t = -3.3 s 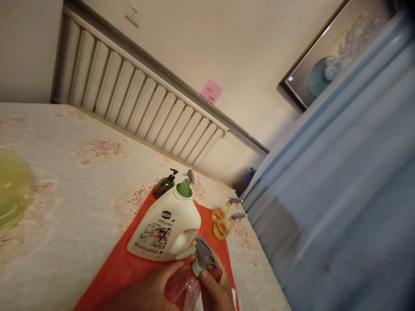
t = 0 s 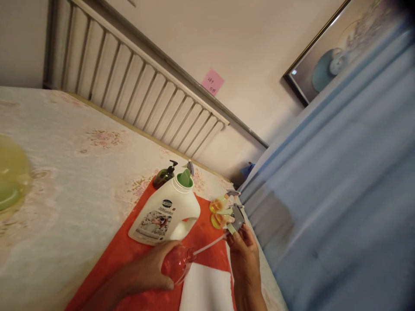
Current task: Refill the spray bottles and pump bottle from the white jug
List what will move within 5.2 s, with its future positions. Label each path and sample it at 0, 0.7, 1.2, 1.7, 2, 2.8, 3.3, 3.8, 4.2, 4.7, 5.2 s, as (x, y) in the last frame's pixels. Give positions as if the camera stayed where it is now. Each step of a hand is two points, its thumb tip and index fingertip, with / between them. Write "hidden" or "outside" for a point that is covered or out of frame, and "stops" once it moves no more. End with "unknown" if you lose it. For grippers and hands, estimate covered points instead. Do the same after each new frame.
white detergent jug: (167, 214) (167, 214) (167, 214) (163, 213) (153, 205) (221, 215) (247, 275) (240, 279) stops
clear pink spray bottle: hidden (177, 262) (178, 263) (178, 265) (176, 265) (176, 255) (173, 254) stops
gray trigger spray head with tube: (236, 220) (201, 236) (195, 239) (183, 243) stops
right hand: (236, 229)/(239, 220) (205, 244)/(202, 239) (200, 236)/(200, 227) (182, 216)/(184, 213) (171, 204)/(175, 201) (237, 207)/(241, 207) (255, 262)/(247, 237) (252, 278)/(241, 253) (247, 278)/(240, 258) (247, 276)/(239, 258) (246, 274)/(238, 254)

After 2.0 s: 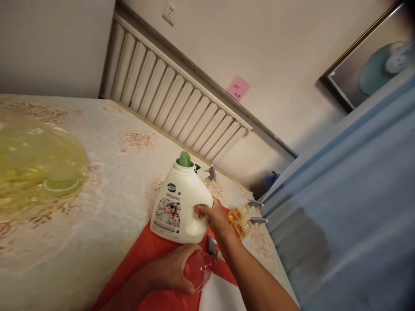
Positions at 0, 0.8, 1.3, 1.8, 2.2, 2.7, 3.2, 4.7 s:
white detergent jug: (181, 206) (250, 226) (279, 299) (270, 302) (267, 301) (267, 301) (270, 302) (274, 299)
clear pink spray bottle: (198, 270) (198, 259) (195, 258) stops
left hand: (191, 295)/(201, 251) (191, 278)/(200, 242) (184, 278)/(197, 239) stops
right hand: (197, 207)/(200, 205) (268, 221)/(272, 221) (289, 289)/(277, 257) (285, 308)/(270, 274) (279, 305)/(269, 280) (279, 304)/(268, 279) (278, 300)/(266, 274) (278, 293)/(264, 265)

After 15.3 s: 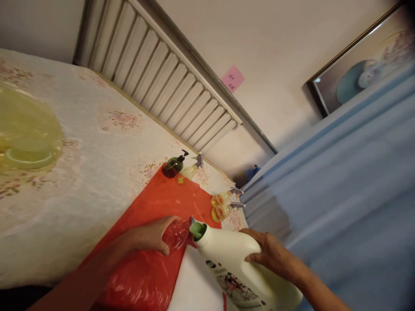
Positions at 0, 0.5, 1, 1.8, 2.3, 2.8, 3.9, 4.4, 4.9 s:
white detergent jug: (243, 267) (236, 244) (201, 190) (177, 189) stops
clear pink spray bottle: (176, 235) (176, 235) (175, 236) (177, 234) (176, 235) (174, 234) (173, 269) stops
gray trigger spray head with tube: (192, 220) (192, 220) (192, 220) (200, 222) (212, 224) (257, 266) outside (350, 306) (346, 277)
left hand: (165, 251)/(180, 219) (165, 251)/(181, 220) (166, 256)/(182, 222) (164, 254)/(182, 214) (162, 253)/(179, 217) (166, 247)/(171, 215) unknown
right hand: (245, 259)/(236, 240) (245, 237)/(244, 232) (215, 193)/(215, 186) (199, 217)/(199, 210) (210, 235)/(205, 231) (242, 268)/(238, 254) (249, 303)/(241, 281) (260, 267)/(251, 247) (243, 237)/(237, 223)

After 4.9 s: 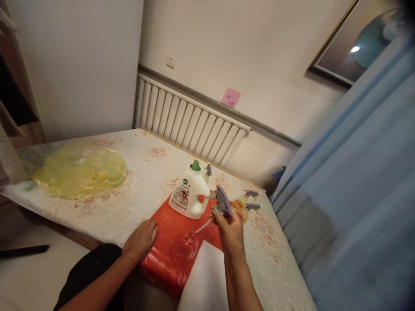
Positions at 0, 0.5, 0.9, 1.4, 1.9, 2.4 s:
gray trigger spray head with tube: (222, 202) (199, 218) (197, 223) (194, 225) stops
right hand: (216, 212)/(217, 205) (197, 227)/(197, 217) (194, 234)/(193, 223) (192, 236)/(191, 226) (190, 239)/(192, 230) (192, 238)/(193, 232)

